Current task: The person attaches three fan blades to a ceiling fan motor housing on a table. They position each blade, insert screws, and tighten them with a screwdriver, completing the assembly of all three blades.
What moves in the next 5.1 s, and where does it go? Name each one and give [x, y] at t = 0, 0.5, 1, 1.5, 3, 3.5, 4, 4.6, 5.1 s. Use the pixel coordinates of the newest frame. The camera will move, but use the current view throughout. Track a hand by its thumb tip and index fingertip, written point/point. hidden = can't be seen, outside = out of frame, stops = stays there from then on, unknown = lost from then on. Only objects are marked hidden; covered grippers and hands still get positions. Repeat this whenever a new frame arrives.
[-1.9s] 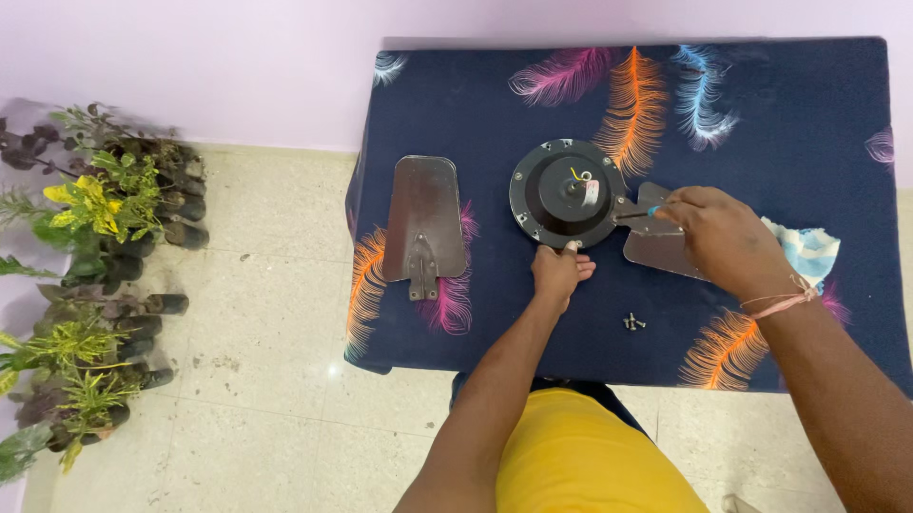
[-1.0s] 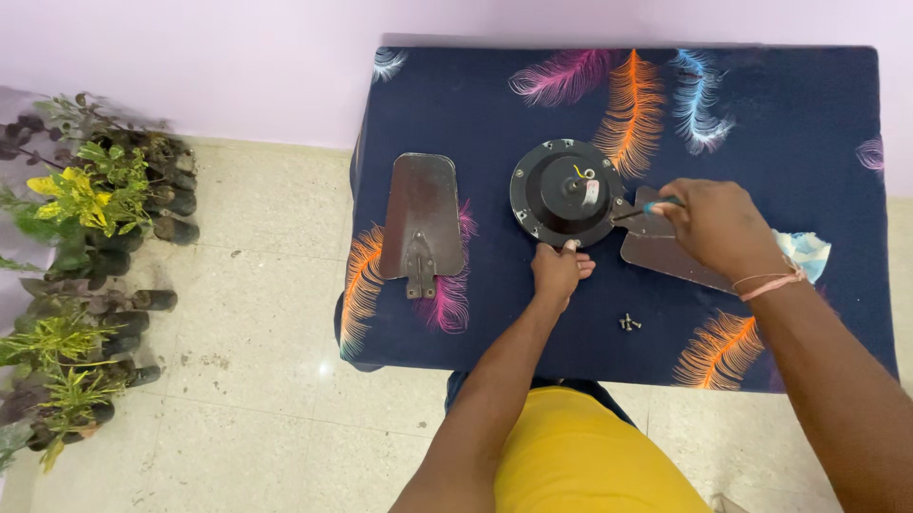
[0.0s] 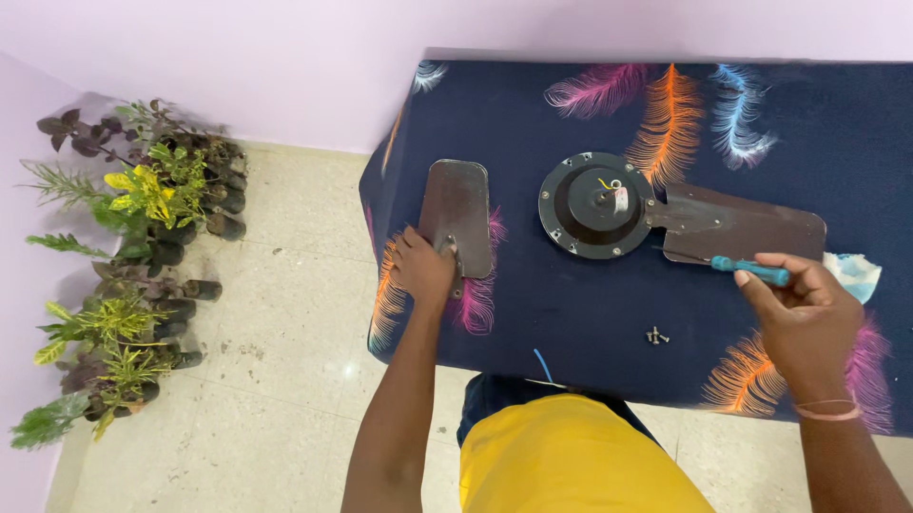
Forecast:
teal-handled screwdriver: [730, 265] [727, 276] [651, 295] [756, 280] [669, 242] [667, 231] [667, 230] [669, 233] [707, 311]
brown fan blade: [739, 229] [739, 229] [739, 229] [739, 229] [719, 139] [693, 127] [693, 125] [687, 126] [697, 124]
brown fan blade: [456, 221] [459, 223] [513, 233] [601, 238] [512, 293] [586, 318] [569, 318] [515, 321] [638, 344]
left hand: [453, 244]/[411, 227] [445, 238]/[432, 237] [526, 278]/[516, 254] [496, 277]/[486, 254] [468, 269]/[479, 260] [547, 289]/[559, 289] [536, 283]/[545, 284] [518, 273]/[508, 283] [608, 304]/[614, 307]
right hand: [747, 275]/[761, 266] [720, 271]/[728, 269] [613, 290]/[619, 278] [716, 262]/[700, 262] [646, 236]/[657, 217] [644, 225]/[650, 215] [643, 222]/[649, 213] [645, 225]/[648, 216] [673, 303]/[664, 299]

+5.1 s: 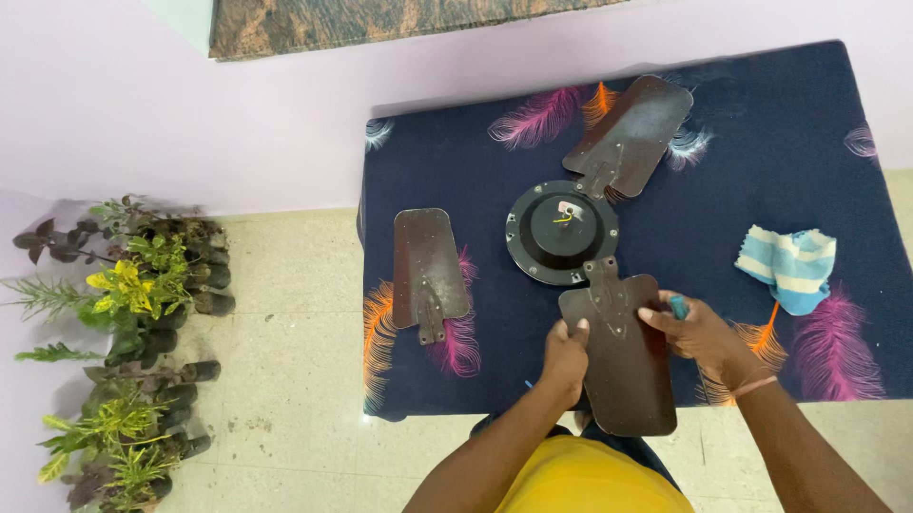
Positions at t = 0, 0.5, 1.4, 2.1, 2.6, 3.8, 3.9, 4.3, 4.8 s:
teal-handled screwdriver: [679, 309] [774, 323] [675, 242] [675, 225] [685, 212] [691, 250] [676, 233] [641, 225] [630, 232]
brown fan blade: [629, 137] [632, 131] [522, 144] [527, 137] stops
brown fan blade: [622, 352] [697, 358] [693, 300] [697, 278] [716, 265] [717, 270] [717, 269] stops
left hand: [585, 320]/[592, 320] [528, 249]/[531, 252] [567, 287]/[578, 302] [641, 289]/[631, 306] [645, 275]/[657, 282] [642, 277]/[654, 283] [642, 276]/[654, 282] stops
right hand: [645, 308]/[637, 304] [731, 322]/[723, 304] [667, 247]/[657, 234] [668, 228]/[670, 223] [670, 216]/[678, 203] [665, 254]/[668, 243] [655, 239]/[653, 227] [635, 231]/[629, 223] [636, 236]/[620, 228]

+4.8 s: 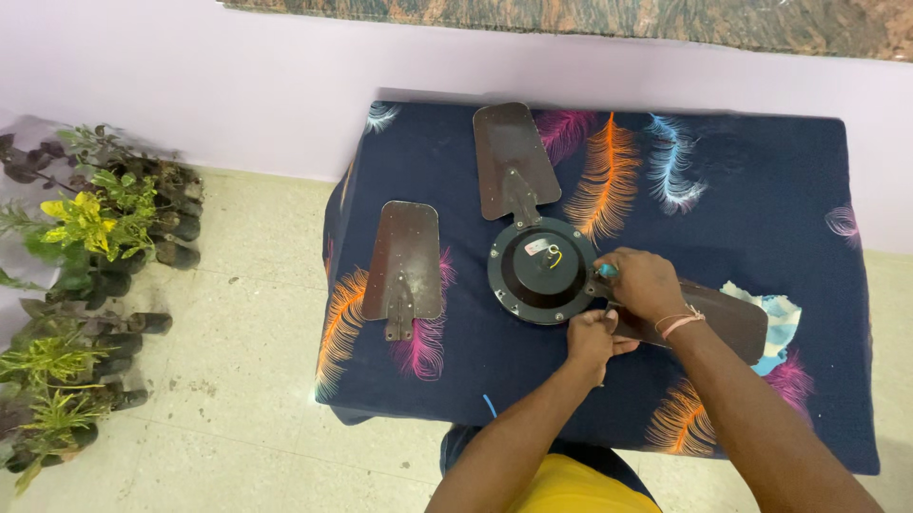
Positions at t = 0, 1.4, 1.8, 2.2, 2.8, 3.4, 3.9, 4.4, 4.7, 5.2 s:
teal-handled screwdriver: [606, 271] [604, 272] [605, 272] [604, 270] [649, 233] [634, 246] [632, 247] [633, 246] [631, 246] [620, 252]
right hand: [611, 277]/[598, 265] [598, 274]/[599, 266] [594, 276]/[600, 266] [593, 271]/[600, 268] [643, 240]/[656, 211] [632, 248]/[646, 224] [628, 250]/[642, 225] [630, 248]/[643, 225] [627, 250]/[640, 226] [612, 252]/[629, 231]

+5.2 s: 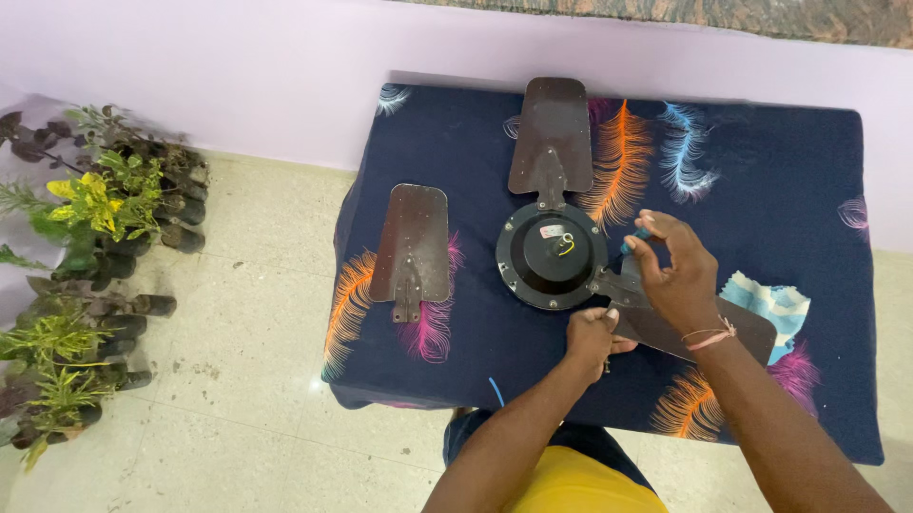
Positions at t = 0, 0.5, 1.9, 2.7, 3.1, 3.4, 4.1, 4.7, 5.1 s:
teal-handled screwdriver: [633, 241] [630, 254] [624, 268] [615, 273] [617, 267] [616, 271] [619, 265] [616, 261] [617, 256]
brown fan blade: [690, 316] [684, 325] [672, 341] stops
left hand: [615, 309]/[623, 314] [611, 312]/[612, 313] [604, 320]/[608, 322] stops
right hand: [625, 241]/[644, 220] [628, 252]/[644, 239] [622, 266]/[638, 256] [614, 268]/[631, 260] [613, 267]/[626, 255] [611, 266]/[626, 257] [608, 268]/[630, 259] [612, 257]/[629, 251] [612, 255]/[625, 240]

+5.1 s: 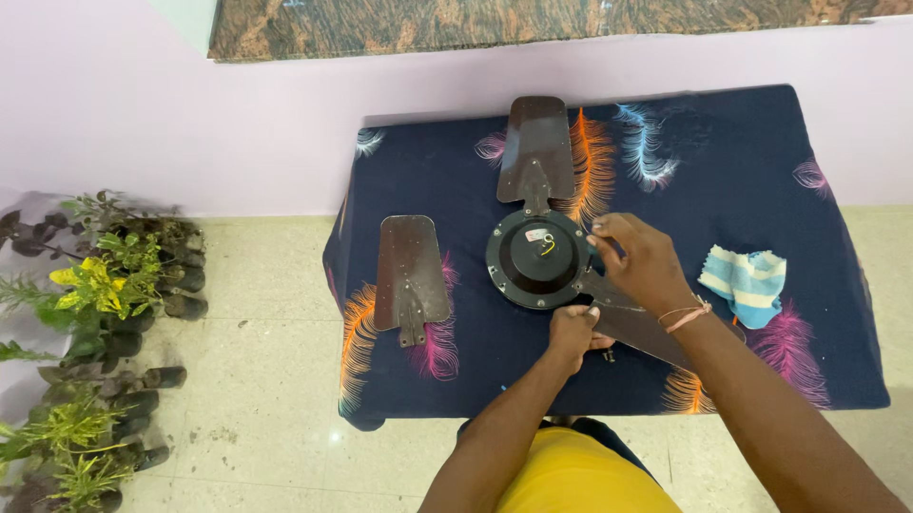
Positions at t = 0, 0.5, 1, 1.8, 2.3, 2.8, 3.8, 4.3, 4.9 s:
right hand: [588, 241]/[597, 226] [584, 243]/[598, 235] [581, 244]/[593, 237] [586, 242]/[600, 234] [588, 241]/[597, 226] [588, 242]/[607, 231] [583, 238]/[605, 235] [591, 241]/[609, 230] [594, 263]/[600, 251]

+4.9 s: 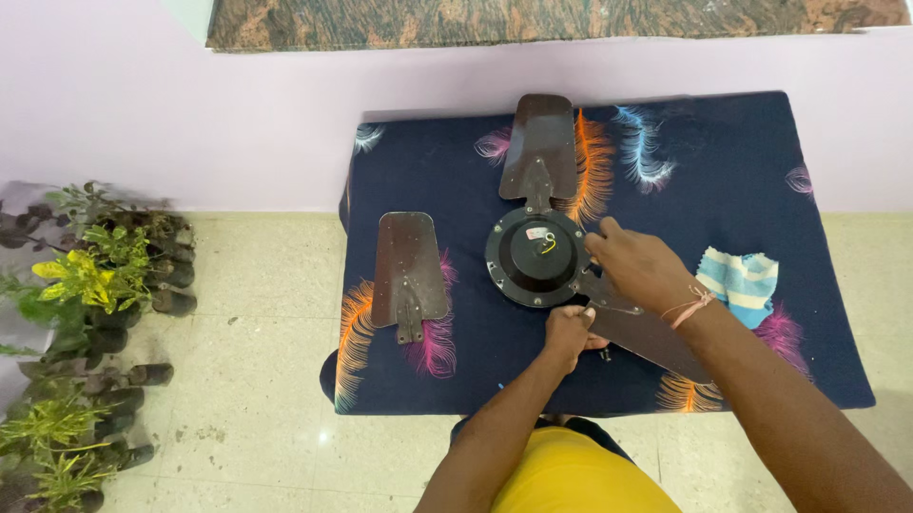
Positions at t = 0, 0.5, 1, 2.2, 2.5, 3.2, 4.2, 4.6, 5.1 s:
teal-handled screwdriver: [593, 251] [595, 246] [595, 245] [603, 244] [596, 251] [593, 257] [589, 250] [638, 234] [681, 263]
brown fan blade: [659, 323] [661, 323] [660, 325] [661, 325] [660, 327] [657, 325] [659, 321] [659, 322] [673, 310]
left hand: [593, 308]/[600, 314] [595, 310]/[602, 315] [594, 310]/[601, 316] [595, 310]/[601, 314] [593, 311]/[599, 316] [594, 313]/[602, 320] [594, 309]/[601, 315] [594, 307]/[603, 314] [615, 310]/[616, 311]
right hand: [595, 264]/[601, 252] [585, 251]/[594, 232] [590, 240]/[589, 218] [594, 249]/[607, 235] [611, 265]/[600, 252] [600, 270]/[610, 261] [591, 253]/[591, 239] [633, 233]/[635, 217] [680, 261]/[694, 236]

